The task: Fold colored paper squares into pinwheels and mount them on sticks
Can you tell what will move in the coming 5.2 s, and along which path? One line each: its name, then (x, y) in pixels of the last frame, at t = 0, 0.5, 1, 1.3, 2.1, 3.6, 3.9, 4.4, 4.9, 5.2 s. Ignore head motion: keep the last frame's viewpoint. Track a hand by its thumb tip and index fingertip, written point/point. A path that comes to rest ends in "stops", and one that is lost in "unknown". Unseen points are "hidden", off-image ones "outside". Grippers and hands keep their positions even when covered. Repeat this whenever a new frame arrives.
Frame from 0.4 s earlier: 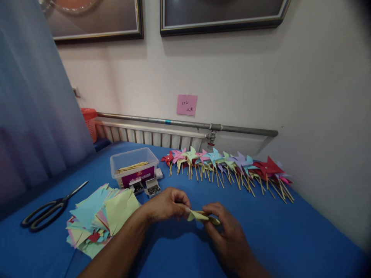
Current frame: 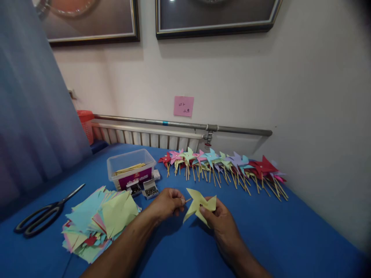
yellow paper pinwheel: (200, 205) (195, 210) (197, 209) (198, 208) (205, 203) (208, 207) (206, 204) stops
thin wooden stick: (187, 201) (189, 192) (189, 191) (187, 190) (196, 206) (186, 234) stops
left hand: (188, 201)/(185, 202) (195, 207)/(192, 209) (199, 208)/(196, 206) (193, 197)/(192, 202) (197, 206)/(194, 210) (200, 210)/(199, 215) (199, 210)/(198, 215) stops
right hand: (199, 205)/(203, 202) (196, 208)/(198, 204) (199, 205)/(195, 201) (201, 203)/(197, 199) (205, 202)/(203, 198) (205, 202)/(206, 199) (204, 202)/(206, 201) (205, 202)/(206, 201) (204, 201)/(204, 200) (204, 202)/(203, 196)

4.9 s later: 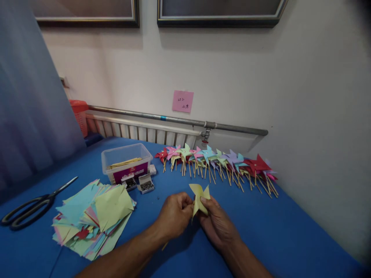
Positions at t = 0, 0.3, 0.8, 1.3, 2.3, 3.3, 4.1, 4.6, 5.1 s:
yellow paper pinwheel: (199, 198) (199, 198) (199, 198) (197, 200) (190, 184) (180, 173) (190, 171) (193, 172) (193, 172)
thin wooden stick: (179, 225) (179, 226) (179, 226) (182, 234) (185, 216) (181, 200) (188, 197) stops
left hand: (192, 206)/(192, 210) (192, 206)/(192, 210) (191, 207)/(192, 210) (193, 212)/(190, 215) (188, 202)/(185, 202) (182, 192)/(179, 192) (194, 199)/(188, 198) (193, 201)/(188, 202) (193, 201)/(188, 201)
right hand: (200, 196)/(200, 195) (199, 197)/(199, 192) (200, 195)/(197, 190) (198, 197)/(196, 194) (205, 189)/(203, 195) (183, 220)/(184, 226) (188, 215)/(186, 221) (186, 214)/(183, 219) (185, 215)/(182, 218)

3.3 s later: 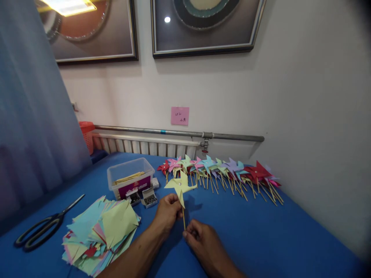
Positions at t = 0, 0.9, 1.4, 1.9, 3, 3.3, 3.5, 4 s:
yellow paper pinwheel: (181, 185) (190, 182) (193, 183) (193, 184) (189, 184) (186, 184) (188, 183) (235, 171)
thin wooden stick: (183, 212) (189, 209) (190, 210) (190, 210) (190, 209) (189, 209) (192, 207) (240, 190)
left hand: (183, 205)/(181, 204) (195, 211)/(189, 210) (195, 213)/(190, 214) (194, 213)/(190, 214) (193, 212)/(189, 214) (193, 211)/(189, 215) (193, 210)/(189, 216) (194, 215)/(191, 220)
right hand: (186, 233)/(188, 239) (190, 228)/(189, 234) (189, 227)/(186, 233) (188, 228)/(186, 232) (192, 227)/(192, 233) (192, 226)/(192, 231) (194, 223)/(194, 229) (239, 199)/(237, 205)

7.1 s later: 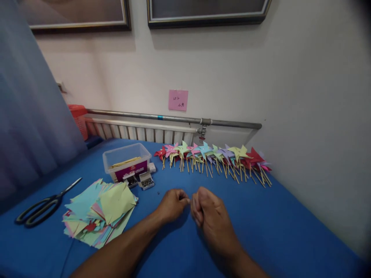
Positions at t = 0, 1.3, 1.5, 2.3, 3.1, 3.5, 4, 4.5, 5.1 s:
yellow slit paper square: (118, 202) (118, 202) (118, 202) (118, 202) (123, 202) (187, 184) (192, 190) stops
right hand: (202, 189)/(197, 213) (190, 191)/(194, 205) (191, 191)/(194, 205) (185, 193)/(191, 205) (184, 192)/(189, 205) (197, 185)/(193, 184) (195, 186)/(192, 185) (197, 185)/(193, 182) (192, 188)/(190, 185)

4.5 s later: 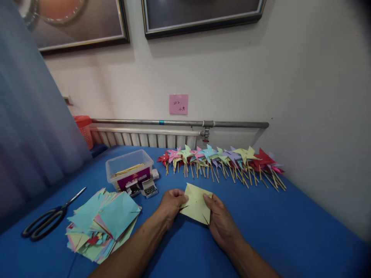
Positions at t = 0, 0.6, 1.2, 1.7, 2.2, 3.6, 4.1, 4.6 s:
left hand: (191, 197)/(186, 197) (191, 194)/(185, 196) (192, 193)/(185, 195) (192, 194)/(185, 195) (188, 198)/(189, 199) (185, 200)/(191, 202) (184, 204)/(192, 204) (193, 199)/(189, 200)
right hand: (202, 193)/(198, 190) (197, 197)/(194, 193) (201, 193)/(195, 192) (196, 198)/(193, 196) (197, 197)/(194, 198) (203, 191)/(195, 198) (197, 197)/(196, 195) (195, 198)/(194, 195)

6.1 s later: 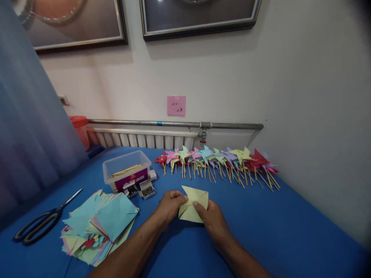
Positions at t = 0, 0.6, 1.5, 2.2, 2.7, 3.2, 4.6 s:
right hand: (192, 200)/(190, 196) (192, 198)/(190, 196) (193, 199)/(190, 194) (201, 192)/(196, 196) (195, 196)/(196, 200) (194, 196)/(195, 201) (194, 199)/(195, 199)

